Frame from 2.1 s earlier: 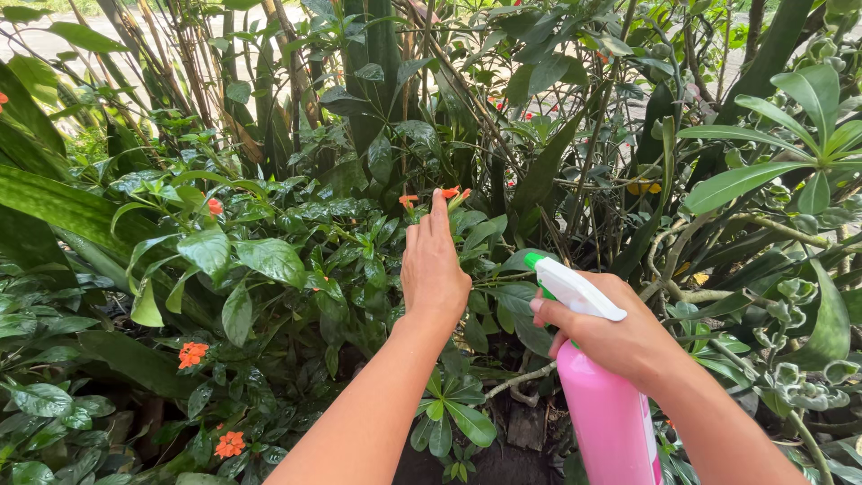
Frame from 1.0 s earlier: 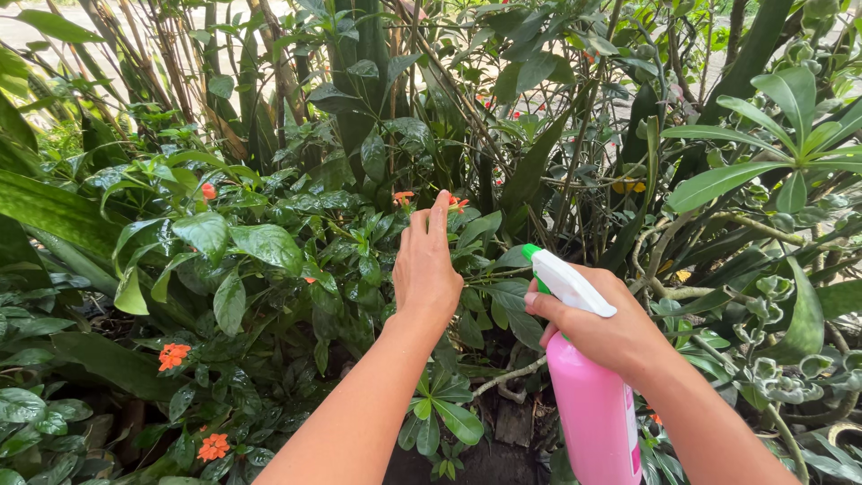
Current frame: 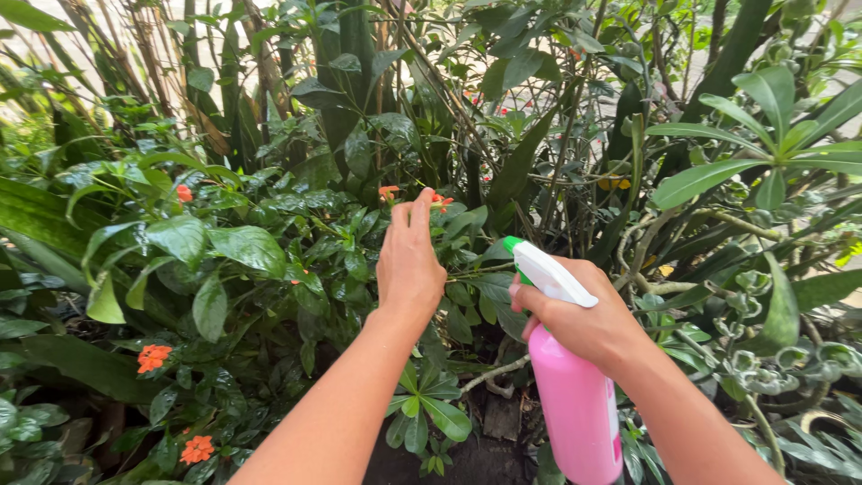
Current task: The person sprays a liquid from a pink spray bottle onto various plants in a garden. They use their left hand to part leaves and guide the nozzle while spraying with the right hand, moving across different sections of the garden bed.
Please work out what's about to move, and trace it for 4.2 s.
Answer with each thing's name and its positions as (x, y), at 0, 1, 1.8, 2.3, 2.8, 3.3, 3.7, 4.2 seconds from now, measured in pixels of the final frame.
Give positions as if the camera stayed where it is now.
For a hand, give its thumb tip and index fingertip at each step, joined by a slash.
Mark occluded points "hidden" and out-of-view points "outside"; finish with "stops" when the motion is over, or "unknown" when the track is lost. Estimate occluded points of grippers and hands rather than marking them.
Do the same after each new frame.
pink spray bottle: (570, 364) (562, 358) (560, 355) (561, 355) (561, 363) (554, 349) (556, 354) (552, 368)
left hand: (423, 263)/(426, 191) (421, 250)/(426, 195) (424, 248)/(428, 200) (424, 248)/(428, 201) (420, 250)/(420, 204) (422, 249)/(412, 203) (426, 245)/(408, 203) (423, 223)/(406, 195)
right hand: (520, 295)/(517, 299) (502, 291)/(509, 294) (500, 289)/(505, 290) (502, 289)/(509, 289) (495, 297)/(500, 299) (505, 280)/(506, 283) (500, 286)/(505, 289) (491, 299)/(494, 298)

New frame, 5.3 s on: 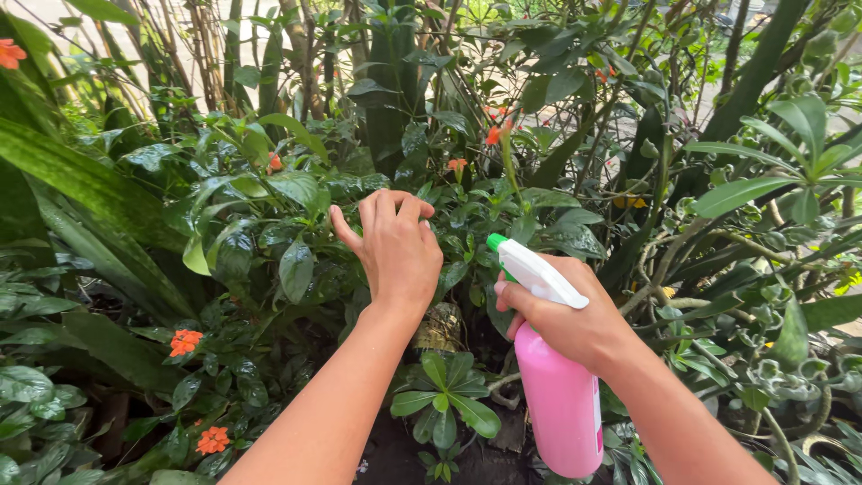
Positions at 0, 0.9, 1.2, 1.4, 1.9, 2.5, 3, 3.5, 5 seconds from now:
pink spray bottle: (555, 357) (466, 359) (450, 360) (436, 361) (423, 363) (412, 361) (403, 363) (389, 354) (391, 357)
left hand: (420, 230)/(426, 219) (315, 246)/(261, 193) (295, 248)/(238, 208) (295, 247)/(254, 220) (266, 226)/(222, 205) (236, 204)/(237, 209) (255, 233)/(233, 226) (249, 236)/(222, 223) (241, 238)/(216, 237)
right hand: (504, 293)/(502, 294) (409, 303)/(416, 303) (393, 302)/(399, 304) (372, 306)/(381, 304) (359, 309)/(369, 309) (354, 302)/(361, 303) (342, 301)/(351, 306) (329, 296)/(339, 288) (331, 304)/(338, 299)

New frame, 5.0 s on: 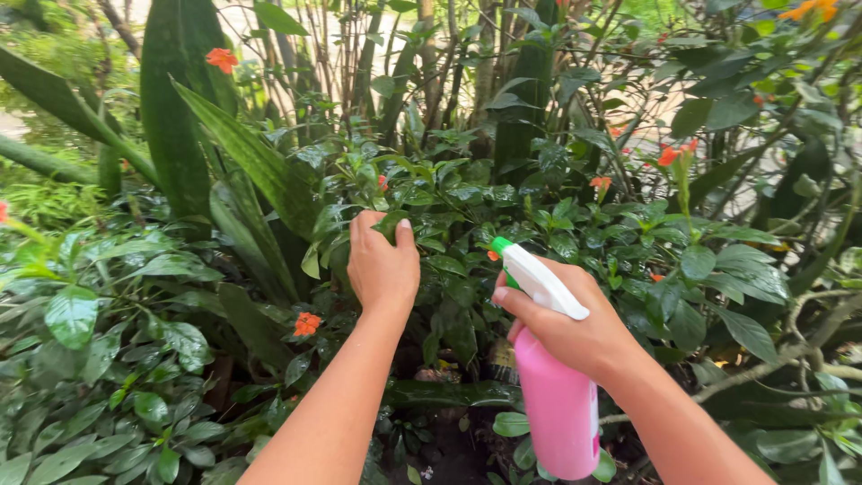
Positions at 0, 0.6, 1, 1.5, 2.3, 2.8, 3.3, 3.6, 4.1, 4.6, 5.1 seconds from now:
pink spray bottle: (554, 358) (563, 350) (587, 367) (581, 359) (543, 351) (545, 352) (546, 354) (541, 364) (520, 344) (500, 344) (494, 355)
left hand: (404, 223)/(381, 220) (408, 228)/(389, 221) (406, 229)/(389, 216) (406, 221)/(394, 206) (411, 224)/(394, 205) (409, 215)/(400, 204) (420, 229)/(399, 210) (415, 233)/(395, 212) (392, 234)/(367, 219) (382, 242)/(359, 222) (383, 243)/(362, 221)
right hand: (499, 296)/(502, 293) (505, 296)/(503, 293) (527, 312)/(527, 311) (518, 301)/(518, 303) (488, 295)/(490, 293) (496, 292)/(500, 291) (495, 299)/(497, 295) (484, 303)/(490, 305) (467, 290)/(472, 289) (454, 291)/(457, 291) (446, 299)/(452, 298)

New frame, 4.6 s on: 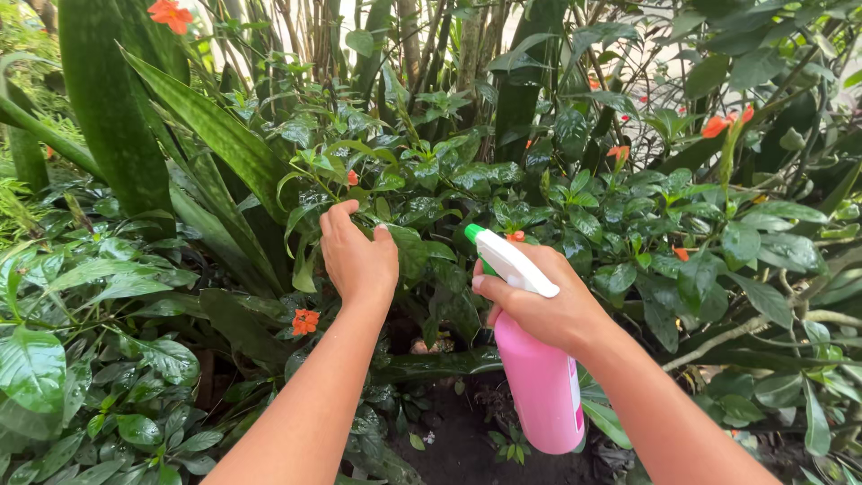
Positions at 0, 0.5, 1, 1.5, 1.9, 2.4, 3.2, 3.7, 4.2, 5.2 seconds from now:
pink spray bottle: (533, 339) (528, 352) (537, 360) (553, 342) (587, 335) (618, 336) (627, 342) (586, 359) (535, 370) (461, 419)
left hand: (381, 229)/(353, 209) (382, 230)/(356, 207) (393, 221)/(362, 205) (392, 231)/(359, 207) (406, 230)/(372, 204) (418, 229)/(382, 203) (420, 231)/(388, 208) (399, 225)/(368, 197) (395, 247)/(396, 214) (291, 331)/(266, 297)
right hand: (478, 286)/(480, 284) (470, 295)/(474, 292) (470, 293)/(483, 309) (494, 282)/(500, 283) (527, 269)/(530, 270) (554, 272)/(563, 287) (570, 284)/(571, 289) (520, 306)/(517, 305) (467, 324)/(472, 317) (371, 394)/(382, 384)

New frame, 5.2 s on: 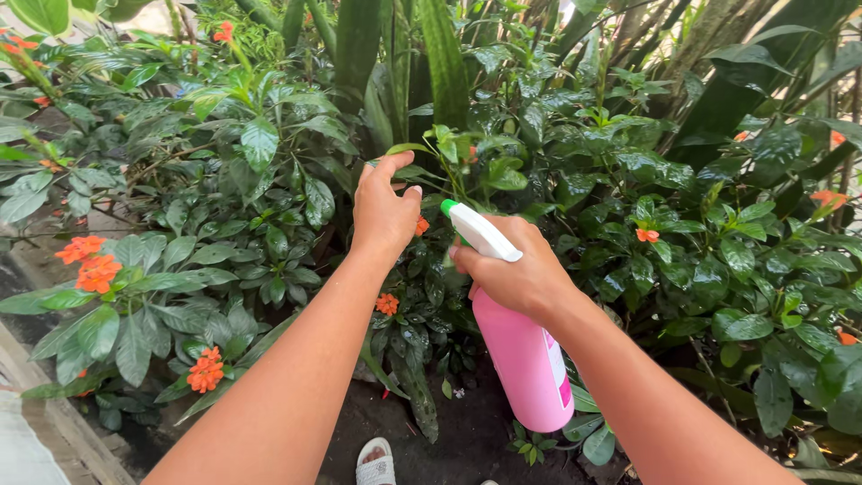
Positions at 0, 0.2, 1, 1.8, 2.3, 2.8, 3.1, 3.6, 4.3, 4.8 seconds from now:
pink spray bottle: (515, 317) (505, 316) (474, 314) (466, 312) (508, 309) (554, 306) (589, 302) (652, 294) (747, 336) (709, 301)
left hand: (416, 191)/(411, 157) (403, 196)/(397, 164) (363, 194)/(359, 184) (346, 192)/(355, 200) (356, 188)/(360, 184) (405, 159)/(410, 151) (452, 142)/(447, 129) (517, 102)/(526, 125) (642, 127)/(594, 114) (604, 125)/(596, 114)
right hand: (456, 254)/(465, 256) (446, 256)/(455, 253) (416, 255)/(424, 254) (415, 252)/(422, 254) (465, 241)/(467, 243) (512, 233)/(514, 233) (548, 224)/(550, 225) (618, 217)/(615, 210) (701, 249)/(694, 251) (677, 217)/(674, 220)

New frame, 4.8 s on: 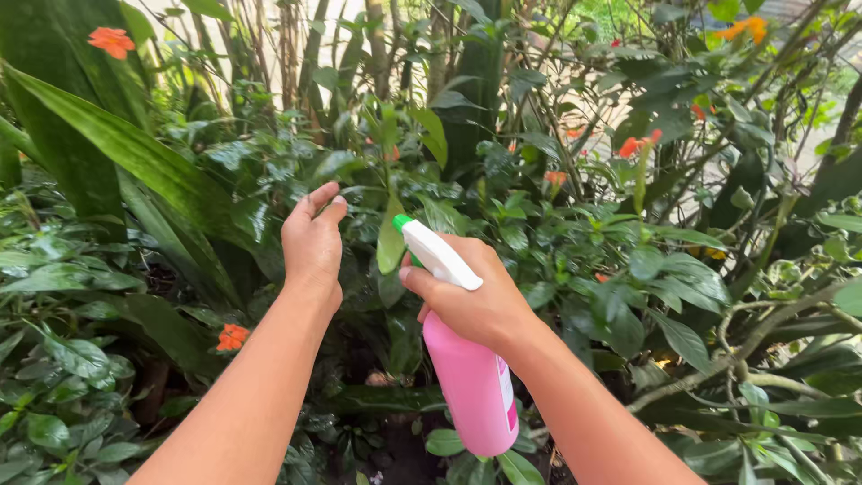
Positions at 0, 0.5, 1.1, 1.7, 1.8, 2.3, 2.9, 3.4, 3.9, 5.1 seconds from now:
pink spray bottle: (462, 338) (359, 314) (313, 323) (307, 324) (302, 318) (329, 295) (362, 302) (343, 283) (322, 292) (346, 332)
left hand: (340, 201)/(336, 190) (268, 197)/(265, 177) (214, 210)/(219, 187) (208, 201)/(226, 181) (210, 201)/(228, 187) (246, 174)/(229, 140) (287, 147)/(305, 157) (253, 169)/(239, 148) (247, 205)/(230, 167) (213, 216)/(210, 208)
right hand: (406, 277)/(411, 276) (308, 246)/(317, 246) (266, 246)/(280, 254) (254, 252)/(272, 251) (248, 244)/(263, 246) (269, 226)/(285, 226) (313, 230)/(327, 235) (303, 214)/(310, 212) (273, 226)/(283, 225) (289, 259)/(305, 272)

